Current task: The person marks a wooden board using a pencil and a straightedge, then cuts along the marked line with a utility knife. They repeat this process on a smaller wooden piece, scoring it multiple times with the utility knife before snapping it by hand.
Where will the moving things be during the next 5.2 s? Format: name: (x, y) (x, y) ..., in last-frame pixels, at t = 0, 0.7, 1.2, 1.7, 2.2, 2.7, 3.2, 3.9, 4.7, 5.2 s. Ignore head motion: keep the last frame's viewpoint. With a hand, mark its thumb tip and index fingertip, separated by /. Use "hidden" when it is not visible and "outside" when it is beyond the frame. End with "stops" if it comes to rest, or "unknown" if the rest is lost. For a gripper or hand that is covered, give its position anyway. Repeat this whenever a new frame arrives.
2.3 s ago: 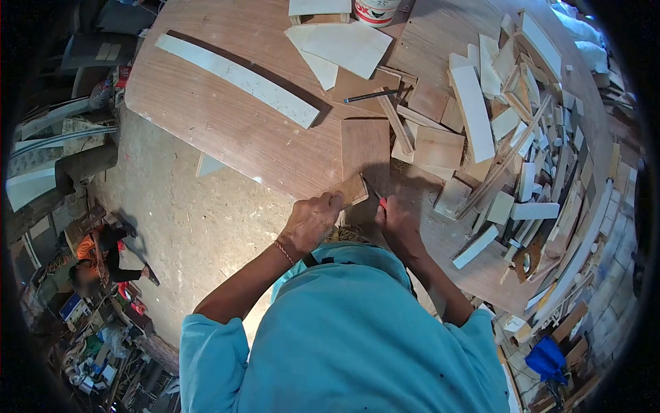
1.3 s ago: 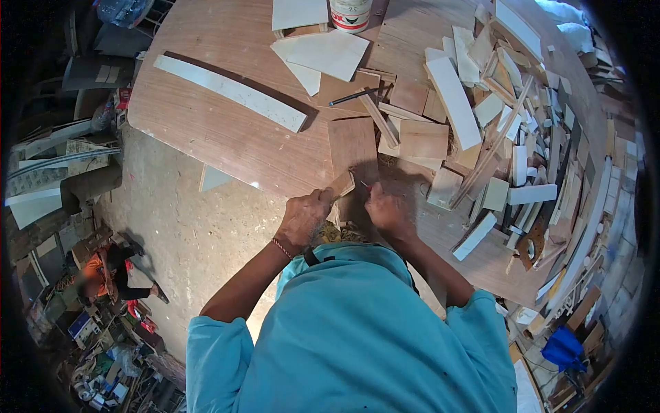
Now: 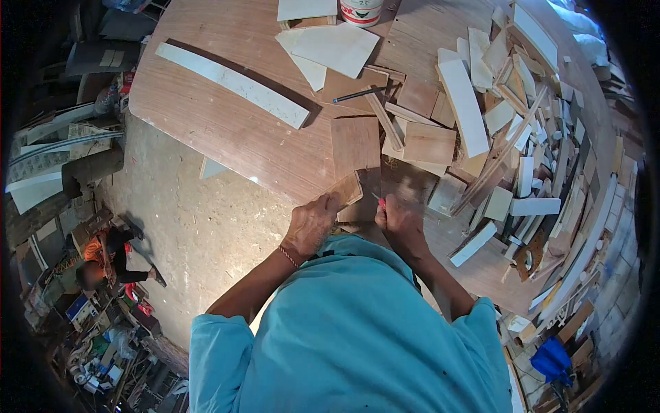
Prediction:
red utility knife: (382, 202) (384, 206) (383, 207) (386, 217) (385, 214) (385, 213) (365, 218) (383, 209) (379, 201) (380, 203)
right hand: (381, 207)/(389, 209) (382, 212)/(390, 212) (383, 212)/(390, 214) (383, 223)/(389, 221) (380, 217)/(390, 219) (377, 216)/(388, 220) (364, 220)/(373, 218) (377, 210)/(387, 212) (376, 207)/(384, 208) (373, 204)/(383, 205)

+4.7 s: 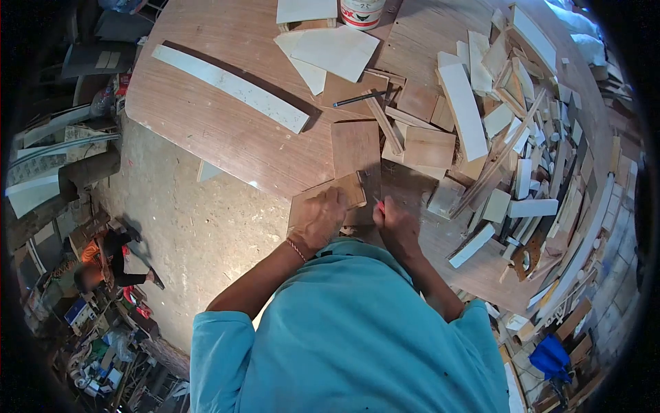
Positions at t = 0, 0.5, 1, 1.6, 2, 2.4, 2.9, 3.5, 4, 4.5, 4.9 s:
small rectangular plywood piece: (329, 200) (338, 191) (341, 189) (332, 193) (333, 191) (341, 187) (343, 185) stops
red utility knife: (379, 205) (381, 207) (374, 212) (384, 207) (378, 197) (377, 197) (376, 192) (378, 197) (385, 205) (378, 188) (383, 205)
right hand: (376, 212)/(384, 212) (374, 209)/(383, 210) (371, 212)/(379, 212) (379, 209)/(387, 212) (374, 201)/(381, 200) (372, 200)/(380, 200) (373, 200)/(381, 196) (374, 202)/(383, 202) (380, 207)/(389, 208) (374, 195)/(384, 192) (378, 206)/(388, 208)

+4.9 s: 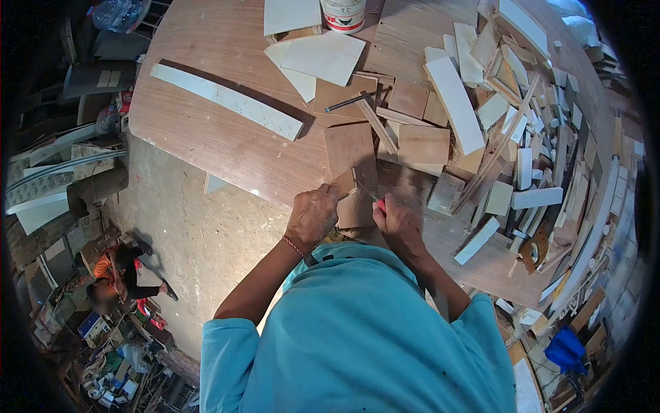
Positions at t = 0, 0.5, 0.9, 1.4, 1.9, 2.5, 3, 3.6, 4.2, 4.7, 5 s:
small rectangular plywood piece: (339, 186) (340, 185) (340, 185) (339, 185) (341, 188) (329, 202) (329, 199) (337, 184) stops
red utility knife: (379, 204) (373, 192) (372, 191) (379, 199) (370, 185) (373, 187) (375, 192) (375, 196) (372, 187) stops
right hand: (375, 206)/(384, 207) (368, 198)/(379, 196) (370, 198)/(379, 193) (377, 203)/(386, 203) (372, 195)/(378, 190) (372, 194)/(378, 189) (375, 200)/(381, 194) stops

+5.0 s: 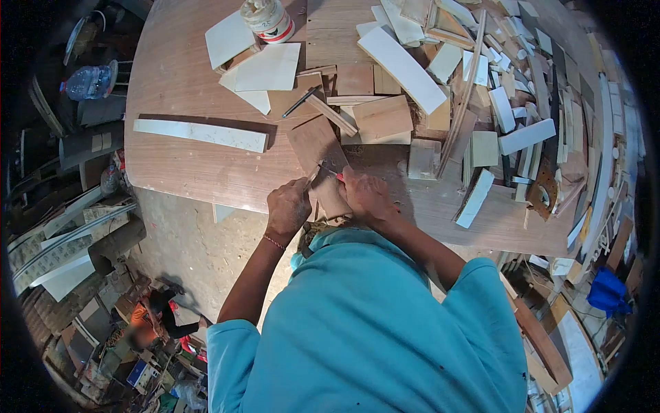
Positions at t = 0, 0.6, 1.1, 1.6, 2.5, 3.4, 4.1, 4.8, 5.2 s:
small rectangular plywood piece: (310, 180) (311, 178) (312, 180) (311, 179) (307, 185) (267, 221) (259, 237) (297, 235) (306, 227)
red utility knife: (339, 177) (339, 176) (341, 178) (342, 178) (344, 176) (316, 195) (308, 233) (351, 246) (386, 216)
left hand: (305, 190)/(307, 180) (304, 188)/(305, 183) (306, 188)/(308, 181) (305, 190)/(306, 180) (305, 193)/(302, 186) (245, 216)/(204, 194) (245, 230)/(244, 219) (275, 258)/(283, 238) (274, 224)/(277, 219)
right hand: (341, 185)/(351, 181) (339, 184)/(350, 179) (343, 185)/(352, 180) (343, 185)/(350, 180) (350, 178)/(353, 174) (291, 202)/(300, 180) (284, 239)/(291, 217) (328, 239)/(340, 225) (370, 203)/(377, 193)

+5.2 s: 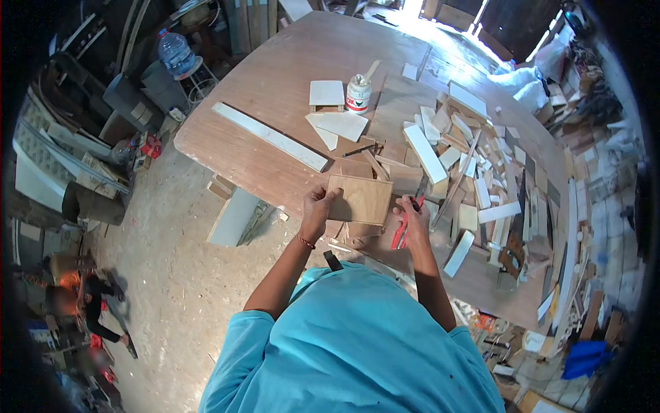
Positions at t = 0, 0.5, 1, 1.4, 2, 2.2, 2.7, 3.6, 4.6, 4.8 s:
small rectangular plywood piece: (359, 200) (357, 209) (361, 194) (361, 210) stops
red utility knife: (409, 213) (393, 211) (394, 207) (395, 216) (387, 218) (387, 222) (388, 219) (380, 215) stops
left hand: (338, 189)/(339, 189) (344, 186)/(344, 179) (368, 222)/(371, 195) (368, 229)/(367, 209) (371, 229)/(370, 217) (371, 229)/(369, 221) (369, 224)/(368, 215) stops
right hand: (404, 196)/(406, 198) (380, 214)/(385, 207) (381, 205)/(386, 202) (392, 201)/(388, 208) (387, 218)/(391, 218) (389, 223)/(392, 224) (389, 220)/(393, 222) (381, 214)/(386, 217) stops

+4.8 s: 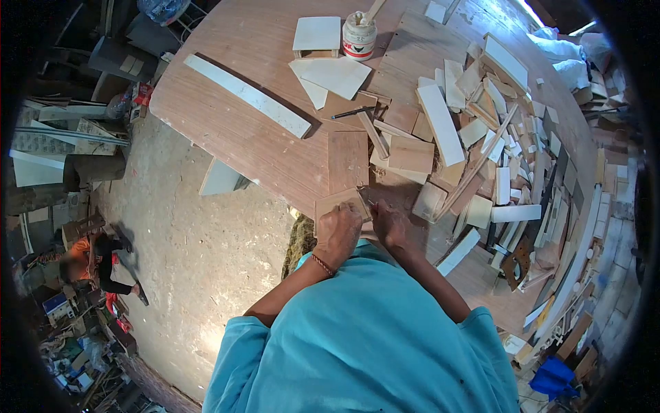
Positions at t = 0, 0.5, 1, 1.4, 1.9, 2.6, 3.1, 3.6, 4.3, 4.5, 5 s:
small rectangular plywood piece: (342, 206) (340, 207) (341, 206) (342, 206) (341, 210) (341, 208) (350, 208) (346, 210) (336, 199) (332, 194) (367, 185)
red utility knife: (371, 204) (373, 210) (373, 208) (370, 206) (372, 209) (369, 202) (375, 210) (374, 182) (367, 193) (368, 194) (393, 181)
left hand: (352, 218)/(351, 214) (351, 220)/(350, 212) (350, 222)/(349, 210) (351, 223)/(349, 212) (349, 222)/(348, 215) (352, 221)/(351, 215) (355, 215)/(354, 215) (356, 221)/(355, 220) (331, 209)/(335, 202) (330, 199)/(336, 192) (356, 194)/(355, 195)
right hand: (373, 208)/(380, 209) (370, 212)/(377, 214) (372, 210)/(380, 211) (369, 210)/(374, 210) (371, 212)/(378, 215) (372, 209)/(373, 209) (370, 216)/(378, 213) (373, 196)/(379, 186) (365, 202)/(374, 197) (365, 203)/(374, 201) (384, 187)/(392, 187)

